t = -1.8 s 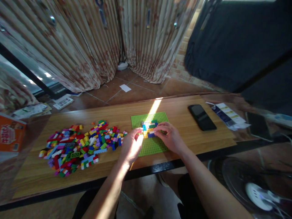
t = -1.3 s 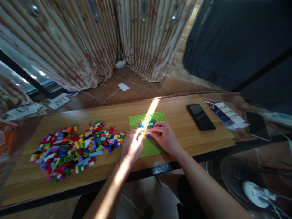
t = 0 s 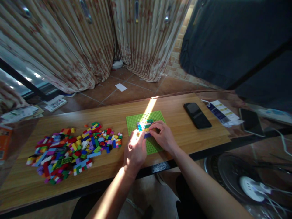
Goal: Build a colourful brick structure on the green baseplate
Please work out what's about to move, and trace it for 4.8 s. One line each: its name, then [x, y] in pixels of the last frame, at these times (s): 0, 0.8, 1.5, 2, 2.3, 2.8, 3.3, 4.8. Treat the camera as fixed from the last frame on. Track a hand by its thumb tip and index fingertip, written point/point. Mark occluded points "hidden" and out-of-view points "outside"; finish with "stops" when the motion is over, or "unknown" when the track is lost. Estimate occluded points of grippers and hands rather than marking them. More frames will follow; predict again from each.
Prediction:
left hand: [143, 140]/[146, 132] [142, 140]/[144, 133] [142, 139]/[142, 128] [138, 141]/[138, 125] [139, 145]/[136, 127] [127, 141]/[131, 134] [112, 140]/[116, 132] [67, 133]/[67, 127]
right hand: [151, 131]/[149, 130] [151, 130]/[148, 129] [155, 123]/[153, 120] [143, 130]/[141, 123] [140, 130]/[140, 122] [136, 133]/[139, 123] [136, 133]/[139, 122] [134, 130]/[137, 122]

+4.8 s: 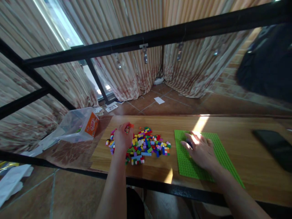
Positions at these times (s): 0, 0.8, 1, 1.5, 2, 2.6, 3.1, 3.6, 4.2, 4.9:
red-orange brick: [131, 126] [174, 140] [177, 141] [177, 142] [173, 148] hidden hidden [160, 144] [174, 148] [206, 132]
small violet-blue brick: hidden hidden hidden hidden [167, 138] [173, 142] [160, 141] hidden hidden hidden
left hand: [133, 128]/[132, 124] [177, 144]/[176, 140] [179, 144]/[178, 142] [178, 143]/[177, 142] [169, 141]/[167, 136] [177, 145]/[175, 143] [163, 144]/[161, 141] [151, 145]/[154, 141] [152, 141]/[156, 138] [181, 152]/[187, 149]
right hand: [184, 141]/[185, 135] [177, 145]/[176, 140] [179, 144]/[178, 141] [181, 142]/[177, 141] [174, 148]/[171, 147] [177, 143]/[174, 143] [169, 143]/[169, 141] [159, 146]/[156, 142] [173, 151]/[171, 147] [209, 132]/[205, 131]

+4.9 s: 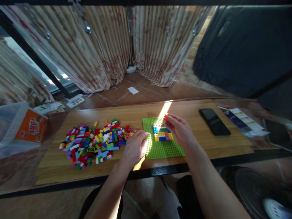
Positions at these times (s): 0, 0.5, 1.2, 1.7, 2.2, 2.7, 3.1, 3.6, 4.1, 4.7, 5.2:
red-orange brick: [166, 117] [162, 122] [155, 125] [155, 125] [155, 125] [155, 126] [155, 126] [155, 126] [155, 126] hidden hidden
crimson brick: hidden hidden hidden hidden hidden hidden hidden hidden [128, 126] [155, 126] [161, 124]
left hand: [146, 139]/[151, 136] [151, 134]/[153, 124] [153, 134]/[152, 121] [152, 134]/[150, 121] [151, 135]/[148, 120] [152, 136]/[148, 120] [152, 138]/[149, 120] [130, 126]/[128, 118] [127, 127]/[125, 120] [151, 130]/[154, 121] [153, 133]/[152, 121]
right hand: [167, 117]/[165, 117] [163, 122]/[160, 122] [158, 123]/[153, 121] [156, 127]/[152, 123] [156, 128]/[152, 120] [155, 128]/[152, 120] [155, 128]/[151, 120] [157, 126]/[155, 119] [160, 122]/[157, 119] [155, 129]/[152, 125] [163, 124]/[161, 124]

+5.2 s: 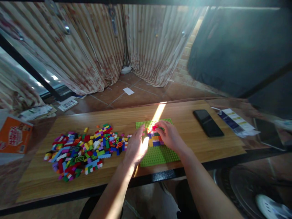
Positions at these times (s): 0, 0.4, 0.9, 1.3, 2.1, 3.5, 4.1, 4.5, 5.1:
crimson brick: [154, 128] [152, 129] [146, 131] [128, 128] hidden hidden hidden hidden hidden
red brick: hidden hidden hidden [147, 139] [145, 130] [152, 129] stops
left hand: [147, 138]/[146, 126] [147, 137]/[146, 126] [145, 132]/[147, 131] [128, 128]/[129, 126] [138, 132]/[139, 128] [147, 140]/[151, 131] [145, 142]/[150, 127] [147, 140]/[152, 130] [145, 143]/[149, 128]
right hand: [157, 128]/[155, 128] [154, 129]/[152, 129] [146, 134]/[145, 133] [138, 138]/[136, 138] [146, 131]/[143, 130] [152, 130]/[151, 130] [155, 125]/[153, 126] [153, 127]/[153, 129] [154, 125]/[154, 126]

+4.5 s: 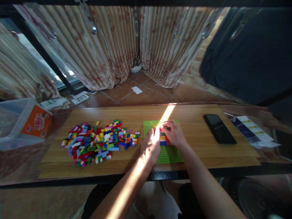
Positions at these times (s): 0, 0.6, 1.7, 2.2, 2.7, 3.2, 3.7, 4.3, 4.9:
small pale brick: hidden hidden hidden [166, 121] [164, 127] [163, 127] [161, 127] [161, 128] [162, 132]
left hand: [154, 138]/[159, 129] [152, 141]/[157, 127] [97, 125]/[97, 119] [122, 127]/[124, 122] [146, 135]/[150, 131] [147, 136]/[151, 131] [156, 140]/[159, 128] [159, 139]/[160, 131] [147, 130]/[146, 120]
right hand: [161, 126]/[160, 128] [163, 124]/[162, 125] [111, 145]/[110, 143] [166, 121]/[165, 121] [165, 127]/[163, 127] [163, 126]/[162, 131] [162, 127]/[160, 129] [163, 127]/[161, 130] [172, 119]/[168, 120]

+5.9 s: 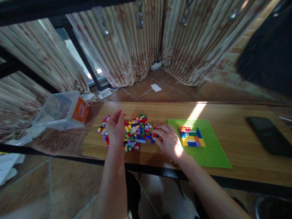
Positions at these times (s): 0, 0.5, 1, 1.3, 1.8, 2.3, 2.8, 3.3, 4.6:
blue brick: hidden hidden hidden hidden hidden [155, 124] [155, 125] [155, 124] [137, 119]
left hand: [124, 115]/[123, 111] [137, 124]/[140, 118] [142, 135]/[147, 123] [142, 134]/[147, 123] [145, 126]/[145, 115] [154, 123]/[155, 121] [158, 127]/[157, 124] [159, 127]/[157, 124] [138, 116]/[136, 120]
right hand: [154, 137]/[151, 133] [161, 127]/[158, 124] [159, 130]/[157, 127] [158, 131]/[155, 128] [158, 131]/[156, 125] [156, 132]/[156, 123] [159, 129]/[158, 126] [165, 122]/[161, 124] [143, 124]/[141, 126]

